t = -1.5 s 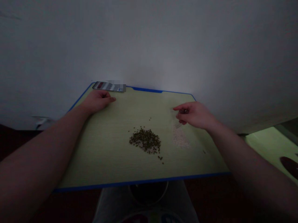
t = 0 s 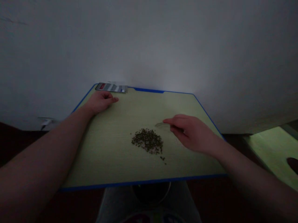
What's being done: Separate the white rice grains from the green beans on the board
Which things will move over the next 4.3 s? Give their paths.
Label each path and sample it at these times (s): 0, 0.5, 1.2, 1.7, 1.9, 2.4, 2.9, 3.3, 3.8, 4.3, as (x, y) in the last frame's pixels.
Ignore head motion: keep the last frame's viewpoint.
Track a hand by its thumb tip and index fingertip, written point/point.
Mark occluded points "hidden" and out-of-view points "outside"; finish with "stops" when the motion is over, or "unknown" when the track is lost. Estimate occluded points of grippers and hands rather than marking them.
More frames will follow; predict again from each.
clear plastic protractor: (163, 127) (171, 145) (169, 153) (169, 153) (170, 154) (173, 155) (175, 155) (178, 151) (170, 154) (169, 157)
left hand: (118, 100)/(110, 102) (119, 101)/(111, 103) (118, 100)/(110, 103) (118, 99)/(110, 102) (116, 98)/(110, 102) (115, 96)/(107, 88) (114, 95)/(108, 83) (107, 106)/(99, 109) (110, 108)/(100, 110) (111, 108)/(100, 110)
right hand: (170, 128)/(158, 125) (181, 149)/(168, 144) (181, 157)/(166, 154) (182, 158)/(166, 155) (183, 159)/(167, 155) (187, 160)/(170, 156) (188, 159)/(172, 155) (188, 153)/(174, 149) (181, 155)/(166, 153) (179, 157)/(164, 156)

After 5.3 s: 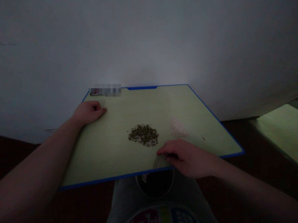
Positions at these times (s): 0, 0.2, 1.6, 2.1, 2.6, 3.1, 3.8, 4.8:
clear plastic protractor: (162, 162) (166, 155) (163, 145) (160, 147) (161, 148) (160, 150) (159, 150) (156, 153)
small cluster of green beans: hidden hidden hidden hidden (154, 144) (155, 147) (154, 147) (152, 150)
right hand: (168, 158)/(156, 157) (175, 159)/(163, 156) (172, 151)/(165, 150) (171, 153)/(163, 152) (172, 153)/(163, 152) (172, 155)/(164, 155) (171, 154)/(160, 153) (167, 155)/(157, 155)

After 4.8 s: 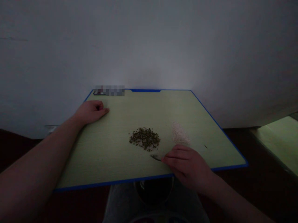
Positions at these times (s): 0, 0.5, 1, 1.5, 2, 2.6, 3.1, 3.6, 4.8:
clear plastic protractor: (158, 159) (164, 164) (157, 159) (156, 168) (145, 176) (168, 150) (155, 158) (164, 168) (168, 152)
small cluster of green beans: (154, 156) (155, 166) (153, 169) hidden hidden hidden hidden hidden hidden
right hand: (169, 162)/(159, 162) (176, 165)/(166, 165) (165, 158)/(155, 152) (164, 166)/(153, 163) (154, 168)/(142, 176) (176, 149)/(169, 145) (164, 153)/(155, 153) (174, 165)/(166, 165) (178, 164)/(167, 159)

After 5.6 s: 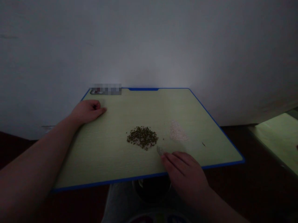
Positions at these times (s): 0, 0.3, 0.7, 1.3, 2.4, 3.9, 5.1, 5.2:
clear plastic protractor: (160, 151) (165, 145) (166, 144) (164, 144) (160, 145) (168, 141) stops
right hand: (172, 164)/(161, 158) (176, 157)/(166, 151) (176, 155)/(166, 149) (174, 154)/(164, 149) (172, 155)/(160, 150) (177, 151)/(168, 145) (177, 150)/(169, 146) (176, 148)/(168, 144)

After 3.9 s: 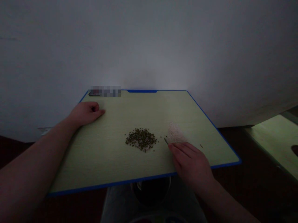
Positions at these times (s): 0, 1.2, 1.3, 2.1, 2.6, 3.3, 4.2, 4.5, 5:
clear plastic protractor: (167, 142) (167, 143) (167, 142) (166, 145) (164, 143) (161, 146) (164, 141) (161, 143) (161, 143)
right hand: (175, 152)/(167, 146) (175, 151)/(167, 147) (174, 149)/(166, 145) (174, 152)/(166, 149) (172, 151)/(165, 147) (170, 154)/(162, 151) (171, 148)/(163, 145) (170, 151)/(162, 147) (170, 151)/(161, 147)

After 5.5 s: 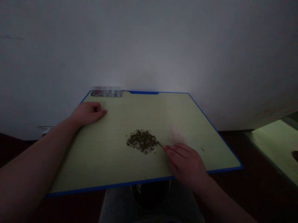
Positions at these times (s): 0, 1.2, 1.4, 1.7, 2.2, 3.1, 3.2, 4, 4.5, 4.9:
clear plastic protractor: (161, 146) (162, 137) (170, 134) (186, 134) (164, 150) (182, 129) (180, 130) (167, 148) (165, 152) (169, 149)
right hand: (171, 153)/(161, 149) (168, 145)/(159, 140) (175, 140)/(168, 135) (194, 137)/(188, 133) (177, 159)/(167, 154) (185, 130)/(184, 125) (185, 131)/(183, 126) (175, 150)/(166, 148) (175, 155)/(166, 153) (178, 150)/(169, 148)

